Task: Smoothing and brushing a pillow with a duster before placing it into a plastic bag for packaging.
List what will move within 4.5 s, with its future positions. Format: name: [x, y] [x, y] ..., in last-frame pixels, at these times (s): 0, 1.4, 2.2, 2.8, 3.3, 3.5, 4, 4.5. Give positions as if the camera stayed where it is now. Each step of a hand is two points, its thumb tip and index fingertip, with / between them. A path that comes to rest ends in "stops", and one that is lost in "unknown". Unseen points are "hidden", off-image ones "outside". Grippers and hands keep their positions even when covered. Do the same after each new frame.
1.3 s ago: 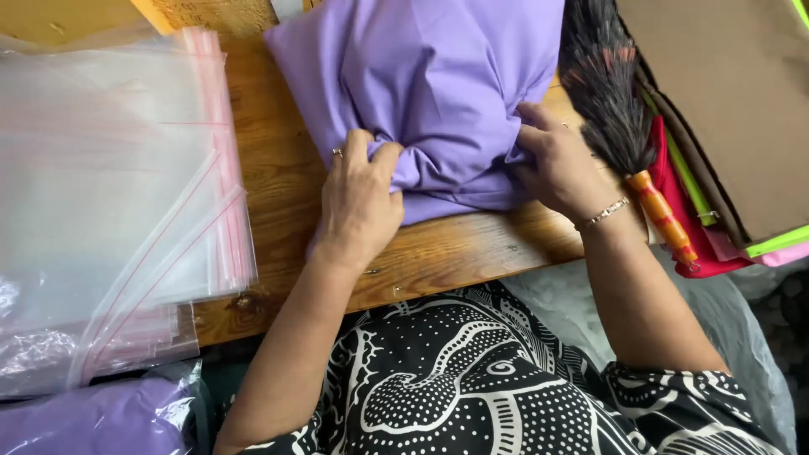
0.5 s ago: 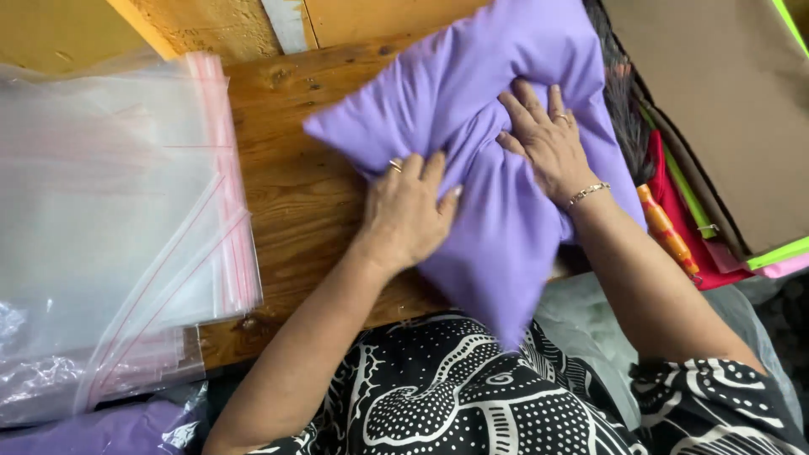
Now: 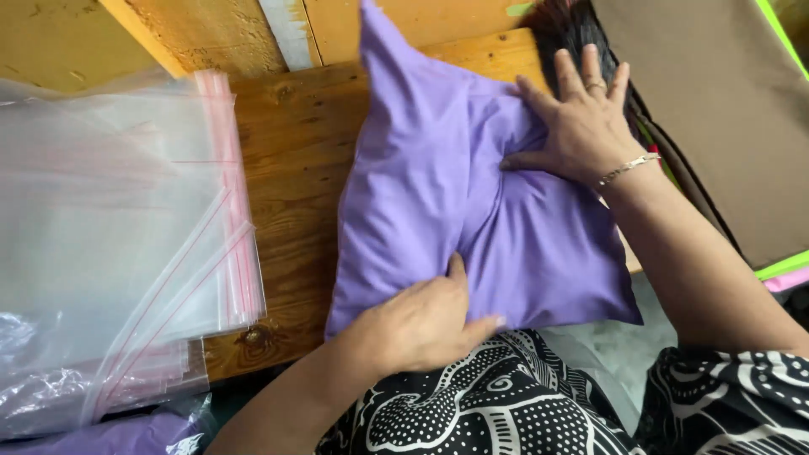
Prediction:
purple pillow: [474, 196] [443, 188] [419, 197] [448, 181] [436, 200] [437, 213] [425, 214] [434, 215]
left hand: [498, 321]/[454, 262] [434, 214]/[419, 165] [413, 212]/[376, 164] [418, 213]/[374, 205] [410, 155]/[379, 112] [401, 162]/[409, 131] [395, 172]/[395, 141] [394, 181]/[383, 167]
right hand: [501, 169]/[519, 81] [460, 149]/[472, 98] [479, 237]/[481, 178] [517, 174]/[523, 116] [488, 204]/[491, 161] [454, 227]/[447, 178] [438, 177]/[422, 144] [464, 169]/[447, 139]

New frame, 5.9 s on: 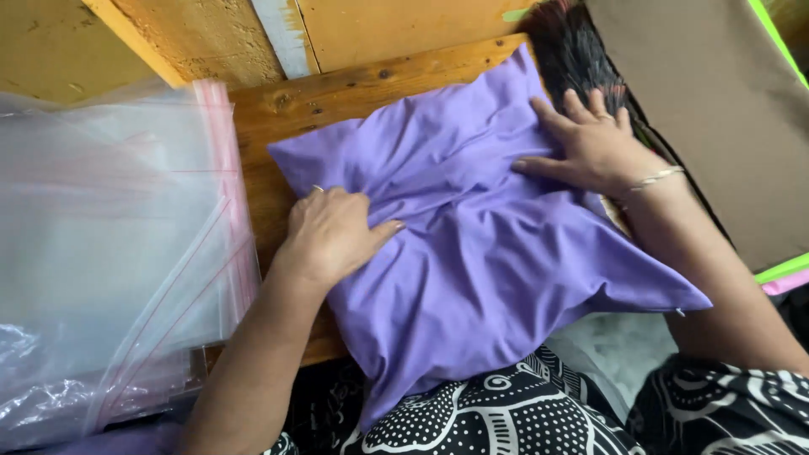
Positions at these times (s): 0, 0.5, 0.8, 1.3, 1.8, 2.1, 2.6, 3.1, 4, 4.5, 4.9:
purple pillow: [461, 227] [444, 240] [459, 210] [455, 206] [416, 210] [435, 208] [424, 207] [423, 199] [435, 205] [426, 217] [412, 217]
left hand: [394, 224]/[360, 221] [433, 194]/[425, 154] [420, 187]/[382, 150] [379, 175]/[352, 177] [399, 141]/[376, 98] [426, 196]/[401, 161] [415, 204]/[411, 161] [413, 183]/[366, 139] [364, 200]/[326, 157] [393, 168]/[375, 138] [397, 161]/[363, 120]
right hand: [516, 170]/[531, 100] [463, 233]/[451, 196] [493, 157]/[499, 103] [500, 141]/[517, 86] [458, 206]/[462, 166] [464, 152]/[468, 108] [430, 149]/[431, 113] [464, 174]/[454, 132] [529, 107]/[536, 56] [437, 151]/[438, 123] [379, 186]/[375, 134]

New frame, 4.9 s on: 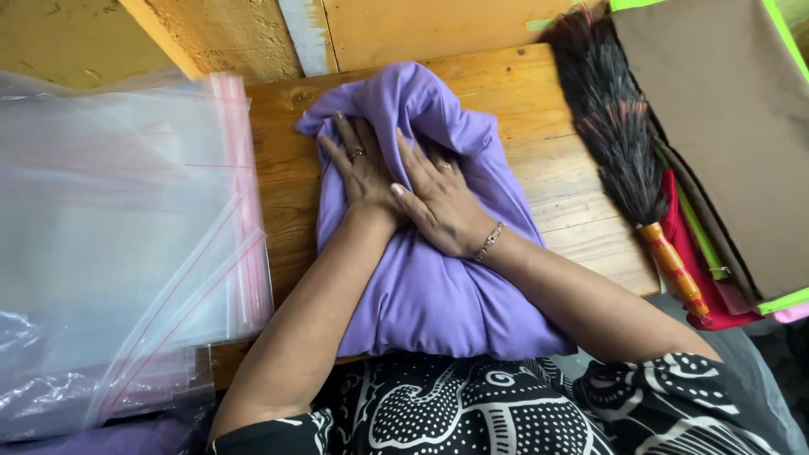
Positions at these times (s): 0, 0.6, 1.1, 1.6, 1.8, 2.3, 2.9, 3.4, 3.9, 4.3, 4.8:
purple pillow: [423, 221] [440, 234] [431, 228] [475, 207] [448, 211] [446, 221] [463, 227] [470, 228] [462, 225] [444, 251] [449, 256]
left hand: [409, 163]/[377, 119] [402, 184]/[388, 178] [399, 236]/[366, 176] [443, 220]/[409, 208] [447, 179]/[419, 132] [441, 209]/[428, 166] [394, 176]/[350, 167] [434, 196]/[412, 155] [390, 205]/[364, 212] [399, 175]/[352, 140] [431, 207]/[423, 203]
right hand: [392, 188]/[390, 135] [468, 184]/[459, 156] [515, 281]/[510, 223] [555, 115]/[571, 72] [480, 200]/[475, 164] [440, 155]/[434, 145] [552, 159]/[570, 130] [510, 193]/[530, 147] [493, 158]/[506, 111] [491, 159]/[506, 119] [446, 153]/[450, 97]

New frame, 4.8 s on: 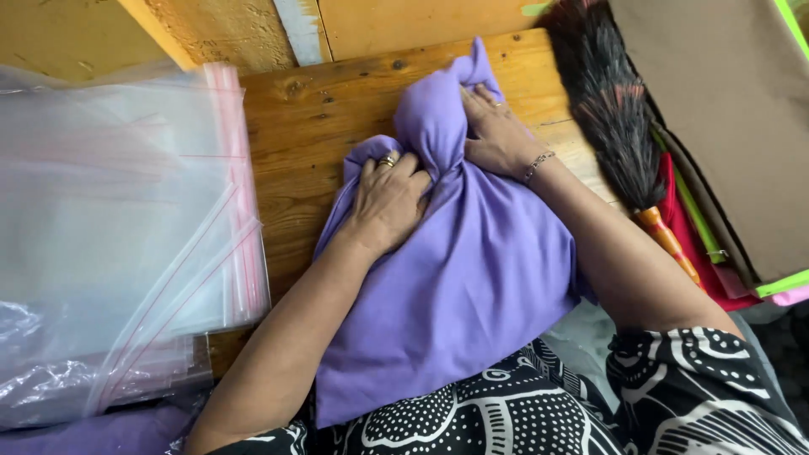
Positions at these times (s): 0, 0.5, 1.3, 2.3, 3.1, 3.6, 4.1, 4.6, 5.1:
purple pillow: [449, 246] [456, 241] [446, 215] [446, 162] [465, 146] [455, 164] [445, 199] [443, 203] [459, 212]
left hand: [430, 197]/[422, 194] [397, 158]/[368, 150] [361, 112]/[352, 114] [467, 286]/[437, 204] [444, 241]/[441, 193] [446, 240]/[395, 177] [401, 198]/[370, 138] [384, 195]/[384, 134] [393, 166]/[380, 145]
right hand: [445, 143]/[448, 86] [514, 147]/[516, 126] [484, 96]/[499, 67] [512, 264]/[492, 196] [505, 211]/[490, 196] [503, 224]/[484, 151] [530, 195]/[507, 136] [531, 190]/[514, 156] [510, 142]/[511, 120]

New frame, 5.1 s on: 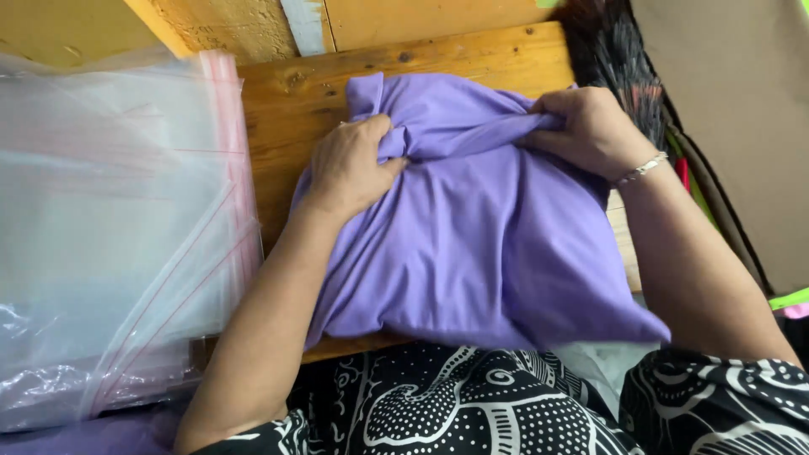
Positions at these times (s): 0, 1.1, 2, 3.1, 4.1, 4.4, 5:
purple pillow: [468, 215] [477, 224] [475, 195] [449, 206] [458, 203] [449, 183] [440, 153]
left hand: [400, 165]/[387, 143] [382, 133]/[380, 122] [453, 208]/[394, 122] [431, 158]/[415, 127] [402, 95]/[389, 67] [459, 158]/[432, 91] [464, 155]/[437, 96]
right hand: [523, 144]/[525, 120] [532, 135]/[536, 104] [540, 220]/[567, 155] [466, 179]/[453, 140] [518, 83]/[548, 75] [498, 222]/[503, 144] [484, 196]/[495, 132]

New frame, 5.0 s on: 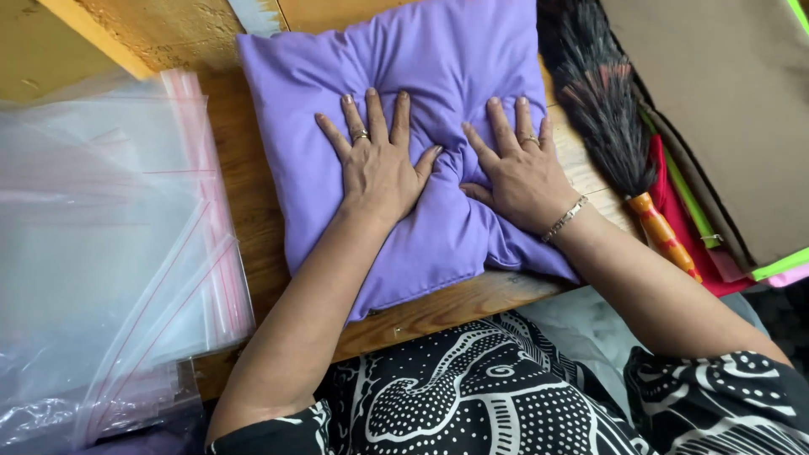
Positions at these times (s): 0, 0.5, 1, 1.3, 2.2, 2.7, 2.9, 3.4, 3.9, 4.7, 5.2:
purple pillow: [411, 152] [412, 154] [437, 193] [424, 189] [436, 190] [421, 177] [379, 183] [387, 189] [387, 194] [376, 154] [387, 156]
feather duster with orange handle: [611, 133] [611, 133] [611, 133] [611, 133] [611, 133] [621, 116] [632, 105] [430, 214] [444, 217] [511, 201] [442, 262]
left hand: [435, 151]/[402, 95] [435, 237]/[385, 170] [408, 241]/[385, 211] [414, 164]/[378, 113] [398, 170]/[361, 126] [442, 230]/[450, 144] [332, 187]/[390, 123] [478, 262]/[442, 217] [483, 250]/[470, 201] [391, 190]/[409, 184] [508, 251]/[506, 203]
right hand: [459, 191]/[464, 125] [519, 248]/[510, 170] [559, 260]/[533, 215] [456, 217]/[442, 145] [513, 90]/[530, 68] [639, 159]/[639, 136] [664, 153]/[662, 141] [521, 227]/[491, 198] [532, 223]/[503, 198] [574, 250]/[553, 231] [509, 263]/[476, 233]

